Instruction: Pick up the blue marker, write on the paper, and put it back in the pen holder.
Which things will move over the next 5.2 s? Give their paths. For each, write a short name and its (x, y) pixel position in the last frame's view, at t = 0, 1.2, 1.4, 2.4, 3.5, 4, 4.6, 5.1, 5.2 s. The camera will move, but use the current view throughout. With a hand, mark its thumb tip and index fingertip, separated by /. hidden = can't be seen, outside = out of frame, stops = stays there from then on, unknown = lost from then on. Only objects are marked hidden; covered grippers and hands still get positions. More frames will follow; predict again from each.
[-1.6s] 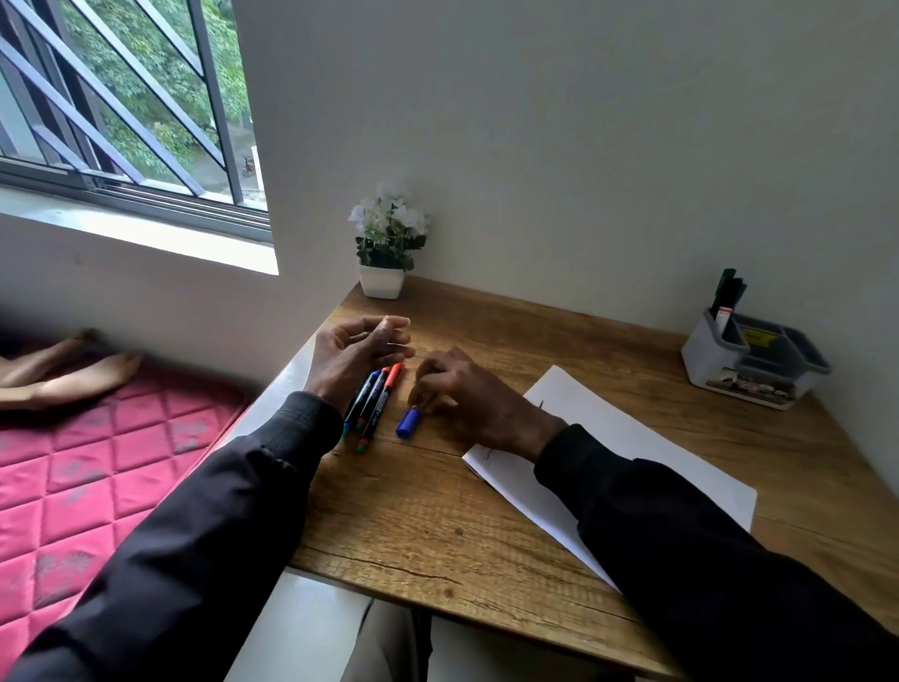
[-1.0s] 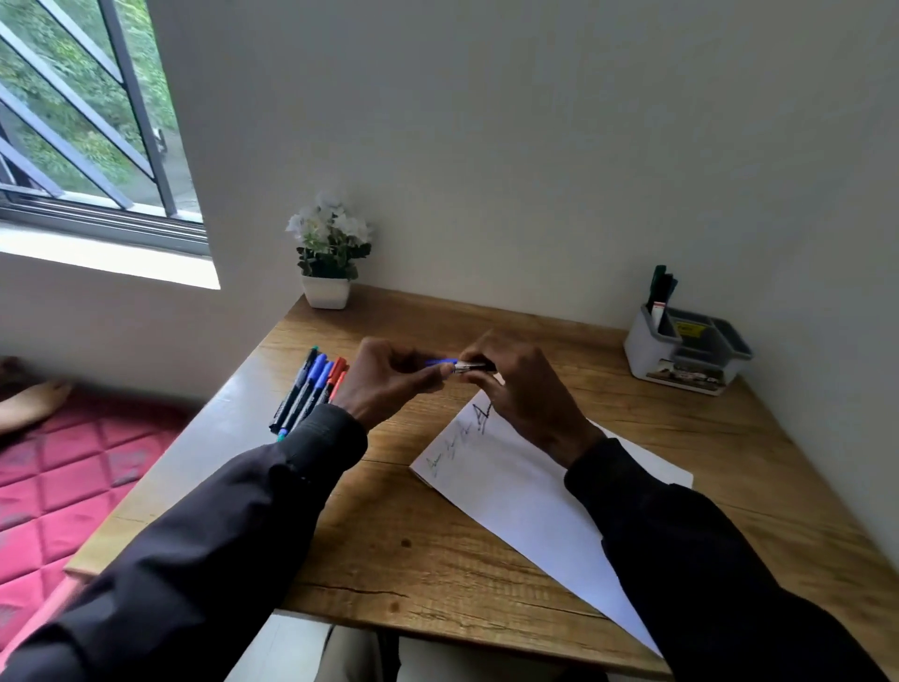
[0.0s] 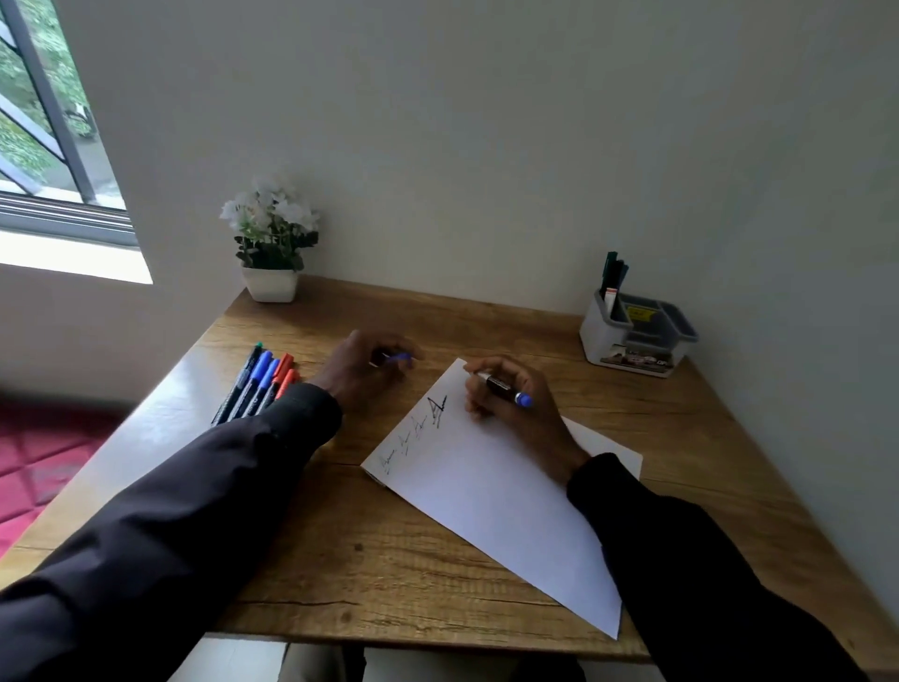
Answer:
blue permanent marker: (500, 387) (490, 358) (493, 364) (487, 364) (496, 367) (498, 367) (499, 363) (501, 368) (500, 372)
blue marker cap: (398, 357) (406, 379) stops
left hand: (401, 365)/(417, 359) (417, 392)/(427, 369) (418, 394)/(429, 372) (418, 395)/(438, 371) stops
right hand: (472, 386)/(470, 374) (459, 370)/(462, 374) (461, 373)/(463, 374) (457, 371)/(461, 377) (466, 375)/(475, 383) (470, 376)/(477, 383) (472, 370)/(479, 380) (469, 378)/(479, 386) (469, 382)/(480, 390)

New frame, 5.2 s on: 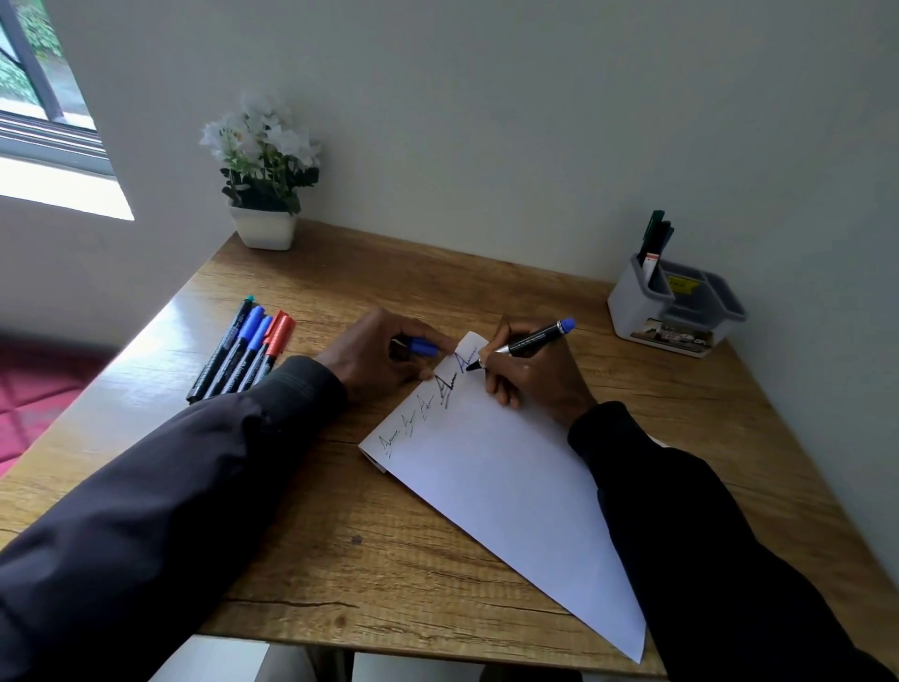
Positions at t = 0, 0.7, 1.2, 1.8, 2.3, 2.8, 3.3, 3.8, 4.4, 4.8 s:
blue permanent marker: (521, 345) (515, 349) (530, 335) (529, 322) (510, 325) (492, 326) (490, 327) (484, 304) (468, 320) (492, 311)
blue marker cap: (421, 347) (419, 347) (418, 345) (418, 313) (431, 321) (428, 323) (429, 325) (430, 308) (418, 315) (449, 294)
left hand: (428, 366)/(452, 338) (426, 365)/(450, 337) (428, 365)/(452, 334) (419, 329)/(432, 310) (427, 335)/(438, 319) (428, 336)/(433, 320) (427, 333)/(431, 318) (437, 321)/(437, 311) (422, 325)/(419, 307) (448, 310)/(442, 288)
right hand: (485, 354)/(497, 363) (479, 360)/(491, 369) (489, 339)/(495, 349) (508, 316)/(497, 321) (489, 323)/(487, 324) (471, 324)/(467, 326) (465, 324)/(462, 326) (501, 293)/(501, 295) (486, 318)/(476, 312) (493, 317)/(493, 306)

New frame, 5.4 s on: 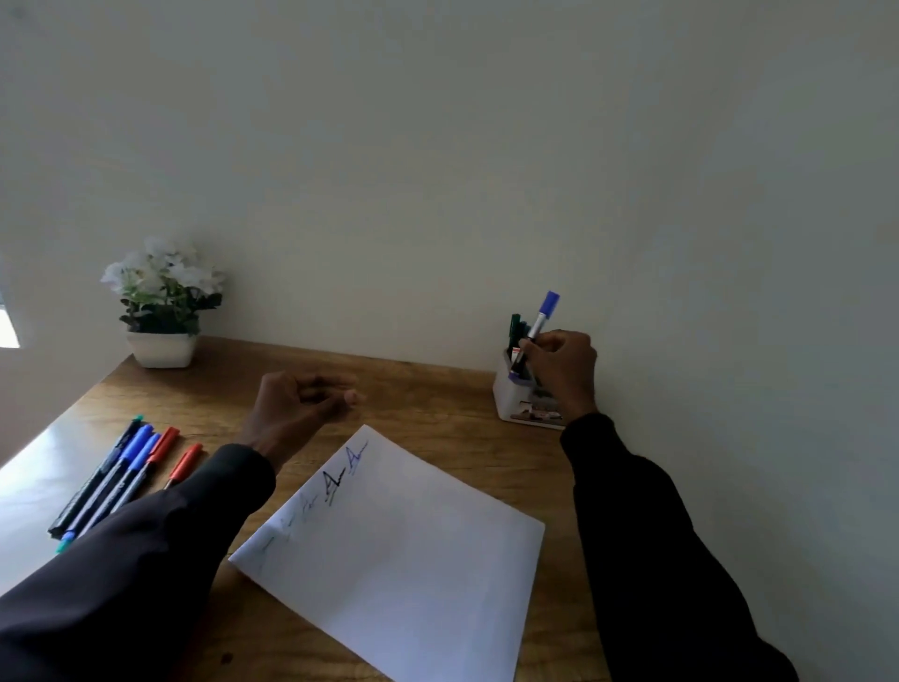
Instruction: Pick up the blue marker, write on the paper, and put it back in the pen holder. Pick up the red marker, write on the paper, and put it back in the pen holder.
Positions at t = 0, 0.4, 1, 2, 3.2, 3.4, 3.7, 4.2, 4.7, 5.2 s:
blue permanent marker: (535, 330) (528, 336) (525, 351) stops
blue marker cap: (549, 304) (533, 313) (526, 337) stops
red marker with green end: (180, 471) (180, 471) (180, 471) (180, 471) (263, 431) (359, 399) (382, 411) (384, 414) (364, 409) (411, 448)
red marker cap: (185, 463) (185, 463) (185, 463) (185, 463) (304, 435) (322, 431) (342, 428) (333, 428) (309, 419) (223, 444)
left hand: (356, 400)/(356, 385) (349, 408)/(348, 392) (344, 408)/(346, 393) (218, 408)/(227, 412) (180, 411)/(191, 410) (249, 433)/(255, 415) (325, 445)/(332, 422) (322, 435)/(328, 444) (289, 420)/(283, 441) (211, 458)/(217, 460)
right hand: (522, 343)/(528, 346) (515, 352)/(526, 356) (520, 356)/(530, 355) (336, 459)/(328, 463) (281, 443)/(273, 440) (343, 415)/(339, 411) (359, 423)/(365, 415) (349, 409)/(331, 424) (336, 399)/(320, 411) (391, 446)/(364, 453)

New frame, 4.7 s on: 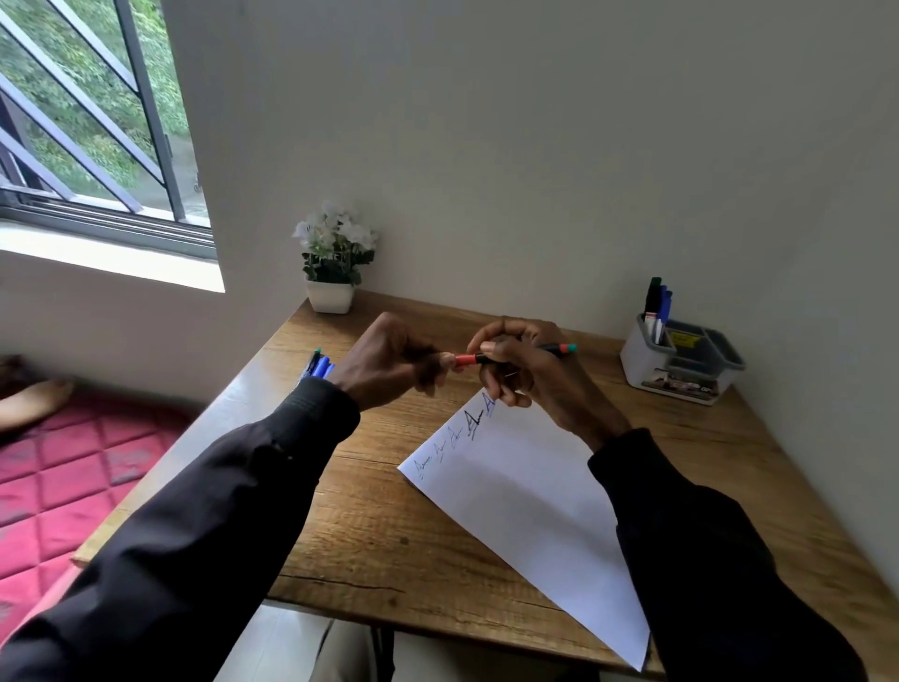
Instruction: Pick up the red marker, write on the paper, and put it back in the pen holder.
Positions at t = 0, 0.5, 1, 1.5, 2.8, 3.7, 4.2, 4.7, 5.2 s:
red marker with green end: (514, 354) (560, 394) (525, 443) (518, 442) (514, 456) stops
red marker cap: (462, 360) (392, 374) (417, 389) (411, 411) (407, 419) stops
left hand: (448, 358)/(442, 377) (385, 384)/(388, 387) (411, 399)/(431, 385) (416, 419)/(433, 405) (421, 451)/(430, 432) stops
right hand: (489, 343)/(475, 353) (536, 392)/(512, 395) (479, 444)/(469, 447) (462, 448)/(462, 448) (455, 468)/(463, 478) (458, 468)/(468, 479) (455, 463)/(462, 471) (460, 465)/(462, 468) (455, 475)/(459, 477)

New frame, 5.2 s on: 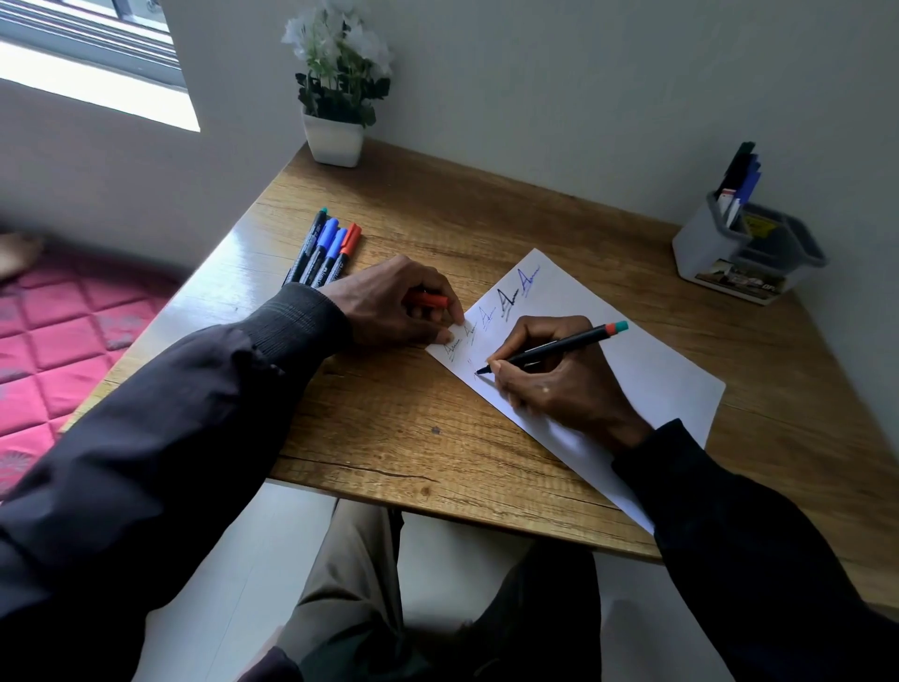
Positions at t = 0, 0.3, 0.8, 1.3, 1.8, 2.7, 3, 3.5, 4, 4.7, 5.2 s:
red marker with green end: (553, 347) (560, 346) (557, 345) (562, 338) (560, 349) (561, 344) (585, 321) (608, 310) (607, 300) (578, 285) (585, 278)
red marker cap: (433, 300) (432, 300) (432, 301) (432, 302) (430, 301) (431, 300) (430, 300) (452, 283) (485, 277) (510, 274) (534, 256)
left hand: (450, 335)/(460, 316) (451, 335)/(462, 314) (452, 335)/(463, 315) (453, 336)/(461, 316) (451, 336)/(461, 317) (452, 336)/(463, 316) (452, 335)/(463, 315) (448, 287)/(475, 278) (491, 289)/(497, 273) (517, 285)/(517, 267) (547, 271)/(546, 256)
right hand: (491, 363)/(496, 366) (497, 354)/(505, 363) (498, 356)/(504, 362) (502, 346)/(512, 357) (494, 363)/(502, 370) (496, 355)/(508, 365) (523, 320)/(527, 333) (559, 300)/(551, 299) (581, 287)/(572, 296) (579, 278)/(561, 279) (585, 276)/(579, 284)

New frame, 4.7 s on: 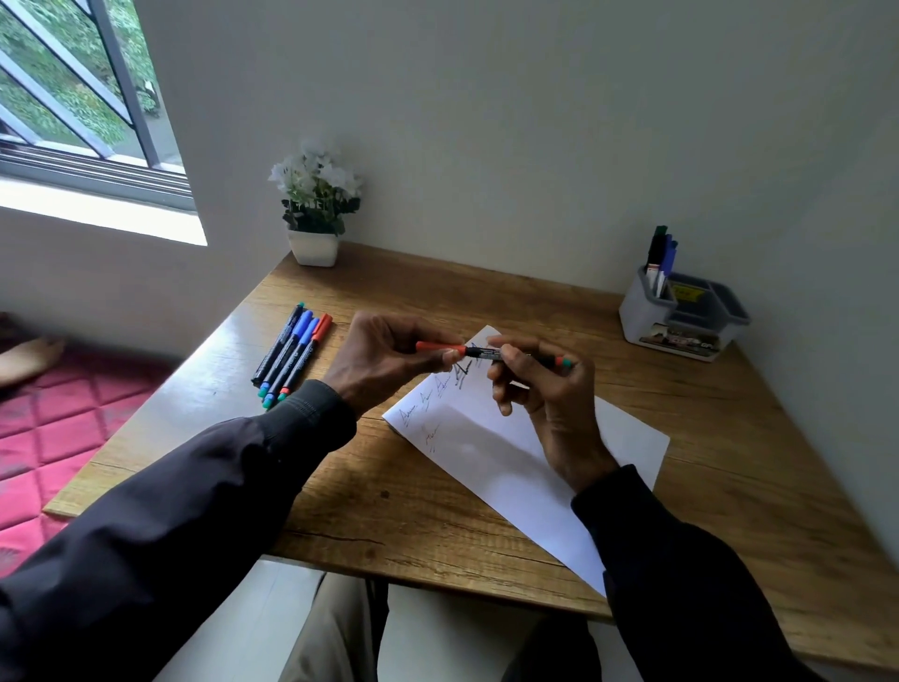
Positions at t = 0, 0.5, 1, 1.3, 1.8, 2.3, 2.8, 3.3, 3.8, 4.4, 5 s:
red marker with green end: (497, 354) (504, 348) (556, 311) (666, 261) (680, 258) (659, 273) stops
red marker cap: (441, 349) (461, 332) (551, 272) (688, 232) (696, 232) (663, 259) stops
red marker with green end: (305, 357) (305, 357) (305, 357) (305, 357) (305, 357) (305, 357) (305, 357) (305, 357) (305, 357) (299, 365) (399, 316)
left hand: (452, 358)/(454, 342) (478, 344)/(477, 331) (516, 302)/(511, 290) (499, 315)/(495, 304) (479, 319)/(473, 307) (474, 319)/(470, 306) (442, 316)/(438, 304) (352, 303)/(356, 302) (269, 308)/(278, 305) (271, 319)/(278, 315) (320, 311)/(328, 310)
right hand: (506, 348)/(491, 350) (513, 346)/(510, 353) (551, 319)/(550, 322) (651, 273)/(653, 276) (667, 265)/(676, 268) (655, 271)/(668, 274) (648, 268)/(650, 270) (484, 337)/(482, 339) (345, 355)/(333, 342) (329, 356)/(310, 343) (409, 320)/(395, 311)

